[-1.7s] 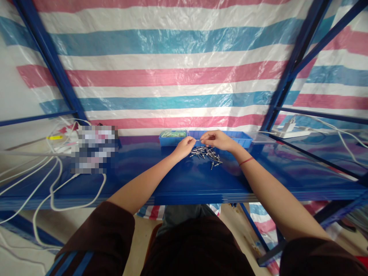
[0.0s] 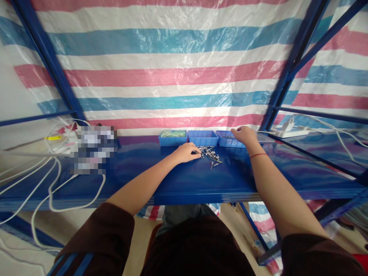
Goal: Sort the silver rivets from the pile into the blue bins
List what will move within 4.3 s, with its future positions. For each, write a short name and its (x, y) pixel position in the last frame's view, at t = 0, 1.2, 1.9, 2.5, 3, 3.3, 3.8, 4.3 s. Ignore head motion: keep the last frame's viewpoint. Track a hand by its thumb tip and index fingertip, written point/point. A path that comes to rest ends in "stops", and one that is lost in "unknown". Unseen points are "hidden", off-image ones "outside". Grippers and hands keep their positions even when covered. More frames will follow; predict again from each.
silver rivet: hidden (197, 142) (197, 139) (198, 135) hidden hidden hidden hidden
left hand: (200, 155)/(201, 154) (197, 143)/(197, 135) (198, 142)/(198, 143) (198, 143)/(196, 138) (199, 153)/(191, 151) (193, 154)/(189, 156) (194, 142)/(194, 146) (196, 139)/(196, 142)
right hand: (231, 130)/(235, 132) (198, 145)/(197, 144) (198, 141)/(197, 140) (203, 137)/(202, 140) (234, 127)/(238, 124) (225, 128)/(225, 125) (201, 143)/(198, 143) (197, 139)/(196, 139)

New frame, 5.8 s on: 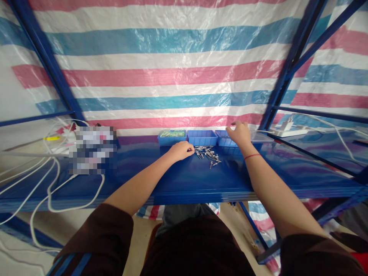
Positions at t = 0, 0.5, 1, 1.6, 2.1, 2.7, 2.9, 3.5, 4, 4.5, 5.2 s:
silver rivet: hidden hidden hidden hidden (193, 152) (194, 143) (195, 140) (196, 135) (205, 128) hidden hidden
left hand: (193, 153)/(194, 153) (197, 144)/(197, 147) (198, 143)/(199, 145) (196, 141)/(195, 140) (192, 152)/(191, 153) (193, 142)/(195, 140) (194, 140)/(194, 136) (193, 136)/(193, 135) (195, 145)/(196, 143) (196, 155)/(197, 156) (198, 141)/(199, 144)
right hand: (228, 128)/(231, 125) (200, 143)/(196, 142) (197, 141)/(197, 142) (201, 140)/(199, 142) (233, 129)/(236, 128) (195, 147)/(196, 150) (194, 144)/(196, 148) (197, 138)/(196, 137) (210, 126)/(208, 128) (227, 126)/(230, 122) (198, 139)/(196, 140)

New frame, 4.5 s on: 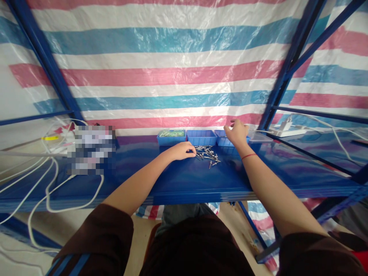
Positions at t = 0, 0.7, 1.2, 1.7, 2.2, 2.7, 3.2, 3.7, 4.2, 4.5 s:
silver rivet: hidden hidden hidden hidden hidden (196, 147) (195, 139) (197, 139) (196, 134) (204, 130)
left hand: (195, 155)/(196, 156) (197, 141)/(198, 144) (197, 141)/(196, 141) (195, 139)/(194, 137) (197, 154)/(199, 155) (195, 147)/(196, 149) (194, 138)/(196, 142) (198, 140)/(200, 142) (195, 137)/(195, 137) (198, 144)/(198, 139)
right hand: (226, 126)/(229, 122) (197, 139)/(195, 140) (196, 138)/(195, 138) (200, 135)/(199, 138) (229, 127)/(233, 126) (208, 138)/(204, 137) (197, 139)/(195, 138) (196, 137)/(196, 138) (197, 135)/(196, 137) (207, 130)/(206, 133)

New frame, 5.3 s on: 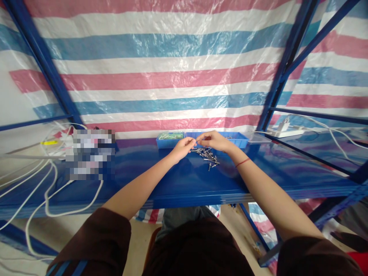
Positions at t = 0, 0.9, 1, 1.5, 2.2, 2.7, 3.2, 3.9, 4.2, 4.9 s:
silver rivet: hidden hidden hidden hidden (202, 148) (196, 139) (196, 136) (226, 127) hidden hidden
left hand: (196, 140)/(196, 144) (198, 141)/(196, 142) (197, 140)/(194, 141) (206, 157)/(207, 155) (200, 149)/(200, 152) (195, 141)/(197, 144) (196, 139)/(196, 141) (212, 163)/(207, 162) (211, 167)/(207, 167) (197, 144)/(198, 145)
right hand: (199, 143)/(195, 142) (197, 139)/(195, 139) (198, 139)/(196, 139) (225, 129)/(225, 130) (207, 137)/(204, 138) (197, 138)/(196, 139) (197, 137)/(196, 136) (227, 128)/(227, 128) (223, 129)/(225, 126) (198, 147)/(198, 148)

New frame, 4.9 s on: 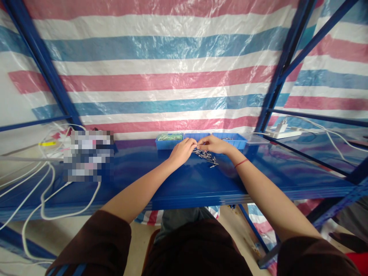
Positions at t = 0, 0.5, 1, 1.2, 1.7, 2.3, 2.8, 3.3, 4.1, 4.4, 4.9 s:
silver rivet: (197, 144) (196, 141) (195, 138) (196, 138) (217, 129) hidden hidden hidden hidden hidden hidden
silver rivet: hidden hidden hidden hidden hidden hidden hidden (195, 143) (195, 141) (206, 133) hidden
left hand: (196, 145)/(197, 146) (196, 142)/(195, 142) (192, 138)/(193, 139) (192, 140)/(193, 140) (198, 155)/(200, 151) (208, 163)/(211, 164) (200, 156)/(203, 157) (194, 144)/(195, 143) (194, 143)/(193, 143) (200, 151)/(199, 147) (199, 156)/(198, 158)
right hand: (197, 148)/(197, 149) (197, 144)/(195, 144) (198, 141)/(198, 142) (198, 140)/(199, 139) (218, 132)/(217, 130) (214, 134)/(214, 129) (208, 138)/(205, 137) (198, 145)/(196, 145) (198, 142)/(196, 143) (209, 132)/(208, 136) (215, 133)/(215, 135)

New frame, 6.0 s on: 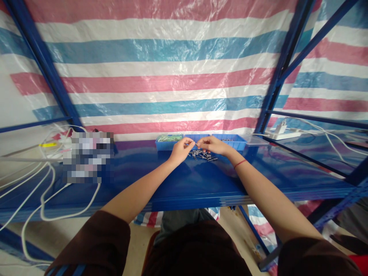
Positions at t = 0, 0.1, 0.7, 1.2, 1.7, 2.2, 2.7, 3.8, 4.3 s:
silver rivet: hidden hidden hidden hidden hidden (195, 152) (194, 145) stops
left hand: (194, 143)/(193, 144) (193, 143)/(193, 143) (197, 151)/(197, 149) (198, 158)/(198, 161) (192, 156)/(200, 157) (193, 153)/(198, 153) (193, 148)/(195, 146) (195, 145)/(192, 145) (193, 144)/(191, 143)
right hand: (197, 146)/(197, 147) (197, 145)/(198, 146) (197, 141)/(197, 141) (221, 134)/(221, 128) (202, 142)/(201, 140) (197, 154)/(197, 155) (195, 145)/(194, 143) (195, 144)/(194, 144) (197, 144)/(195, 146)

